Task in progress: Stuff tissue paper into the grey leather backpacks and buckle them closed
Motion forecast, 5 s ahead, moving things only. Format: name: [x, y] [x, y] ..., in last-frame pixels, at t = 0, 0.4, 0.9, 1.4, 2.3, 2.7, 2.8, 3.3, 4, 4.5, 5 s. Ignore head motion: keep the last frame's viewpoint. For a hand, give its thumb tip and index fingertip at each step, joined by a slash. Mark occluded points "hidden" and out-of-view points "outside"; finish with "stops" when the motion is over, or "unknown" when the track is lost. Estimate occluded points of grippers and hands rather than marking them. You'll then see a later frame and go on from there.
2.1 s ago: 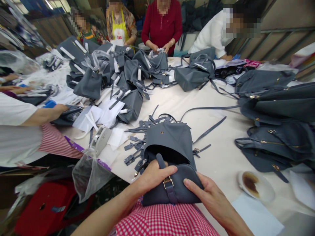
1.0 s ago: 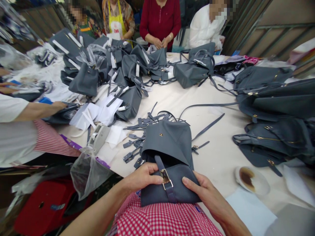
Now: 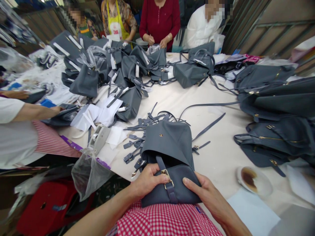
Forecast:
left hand: [171, 180]/[171, 177] [173, 177]/[171, 178] [164, 182]/[167, 180] [166, 181]/[168, 178] [168, 179]/[172, 179] [169, 175]/[172, 178] [170, 175]/[172, 178] [175, 166]/[173, 179] [171, 166]/[173, 178] [171, 164]/[175, 177] [170, 161]/[174, 171]
right hand: [182, 178]/[177, 178] [183, 179]/[178, 178] [183, 179]/[177, 178] [183, 179]/[178, 178] [182, 180]/[176, 178] [184, 180]/[181, 173] [184, 180]/[182, 174] [171, 181]/[176, 176] [178, 176]/[176, 182] [178, 171]/[174, 176] [185, 180]/[180, 179]

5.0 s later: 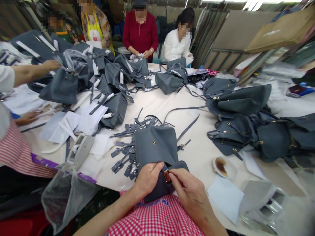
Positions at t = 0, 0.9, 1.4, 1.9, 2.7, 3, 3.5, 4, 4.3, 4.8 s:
grey leather backpack with gold buckle: [157, 159] [160, 153] [164, 150] [161, 163] [169, 148] [162, 136] [193, 154] [146, 155] [148, 160] [148, 142]
left hand: [162, 160]/[165, 170] [164, 161]/[165, 175] [165, 153]/[165, 164] [167, 183]/[170, 196] [152, 163]/[154, 160] [153, 140]/[153, 137] [168, 140]/[168, 134] [121, 150]/[126, 133] [129, 156]/[137, 145] [135, 132]/[132, 139]
right hand: [176, 175]/[171, 176] [185, 186]/[185, 193] [205, 212]/[203, 219] [183, 192]/[183, 188] [184, 155]/[184, 158] [207, 145]/[201, 148] [194, 118]/[192, 121] [145, 159]/[138, 160] [145, 149]/[143, 150] [172, 144]/[172, 144]

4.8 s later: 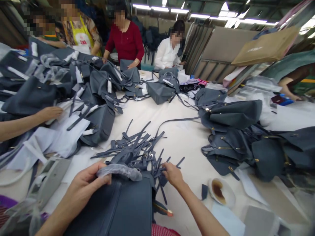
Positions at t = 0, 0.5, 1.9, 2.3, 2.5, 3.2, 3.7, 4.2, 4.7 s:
grey leather backpack with gold buckle: [121, 205] [134, 209] hidden hidden hidden hidden hidden hidden hidden
grey leather strap tag with gold ring: [161, 174] [186, 151] [117, 204] [112, 209] [111, 210] [121, 205] [121, 202] [119, 207] [118, 205]
left hand: [109, 174]/[106, 183] [127, 167]/[124, 163] [109, 221]/[124, 202] [111, 215]/[108, 202] [108, 216]/[107, 207] [119, 215]/[123, 199] [117, 208]/[120, 197] [114, 211]/[116, 212] [121, 210]/[116, 206]
right hand: [163, 169]/[164, 169] [186, 147]/[185, 149] [115, 202]/[119, 197] [110, 221]/[119, 216] [111, 229]/[115, 204] [118, 210]/[121, 193] [118, 215]/[119, 197] [121, 223]/[126, 201] [118, 220]/[126, 201]

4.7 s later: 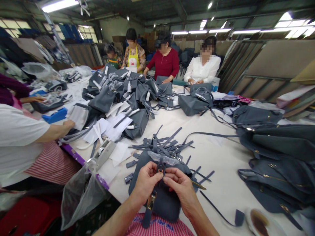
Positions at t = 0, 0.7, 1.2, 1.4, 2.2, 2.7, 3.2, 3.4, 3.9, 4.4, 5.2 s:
grey leather strap tag with gold ring: [161, 172] [160, 174] [161, 171] [160, 171] [161, 173] [158, 174] [159, 173] [157, 174] [155, 176] [156, 177] [158, 179]
left hand: [163, 175]/[159, 173] [160, 179]/[155, 169] [155, 170]/[158, 172] [160, 179]/[162, 181] [159, 178]/[159, 179] [156, 179]/[157, 180] [159, 181]/[162, 177] [153, 171]/[157, 173] [150, 175]/[153, 177] [152, 175]/[154, 179] [154, 181]/[157, 187]
right hand: [163, 177]/[165, 173] [163, 177]/[164, 170] [164, 174]/[169, 175] [163, 172]/[168, 176] [163, 172]/[170, 177] [158, 172]/[157, 171] [159, 173]/[160, 172] [158, 176]/[159, 172] [155, 177]/[157, 173] [156, 178]/[160, 175] [160, 175]/[161, 181]

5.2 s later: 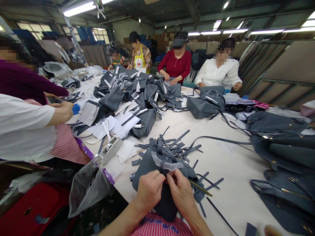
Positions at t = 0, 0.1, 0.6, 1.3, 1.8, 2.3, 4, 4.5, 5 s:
grey leather strap tag with gold ring: [165, 178] [166, 179] [166, 180] [167, 184] [167, 185] [163, 208] [166, 167] [167, 173] [168, 179]
left hand: [162, 180]/[163, 187] [161, 179]/[163, 187] [162, 179]/[165, 185] [162, 176]/[163, 178] [166, 185]/[161, 182] [167, 179]/[168, 181] [175, 167]/[170, 167] unknown
right hand: [167, 175]/[168, 181] [165, 175]/[169, 181] [167, 174]/[174, 180] [164, 186]/[165, 192] [164, 186]/[165, 193] [159, 228]/[161, 233] [223, 209]/[212, 213] outside outside

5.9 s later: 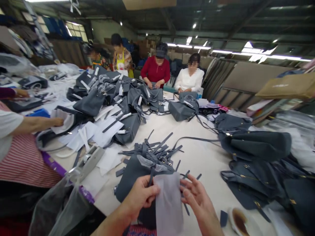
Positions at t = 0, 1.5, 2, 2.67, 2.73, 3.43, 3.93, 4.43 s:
grey leather strap tag with gold ring: [151, 187] [146, 201] [149, 205] [153, 206] [153, 207] [160, 193] [155, 194] [152, 198]
white tissue paper sheet: [168, 203] [146, 205] [142, 206] [146, 210] [146, 211] [158, 200] [148, 203] [150, 210]
left hand: [162, 189]/[156, 189] [148, 187]/[147, 181] [137, 181]/[138, 181] [152, 187]/[150, 193] [154, 186]/[150, 193] [162, 174]/[156, 181] [149, 178]/[155, 181] [139, 183]/[144, 189]
right hand: [182, 189]/[186, 177] [158, 185]/[154, 181] [150, 193]/[152, 180] [151, 195]/[155, 181] [151, 195]/[155, 181] [184, 193]/[184, 190] [157, 186]/[159, 172] [154, 190]/[156, 176]

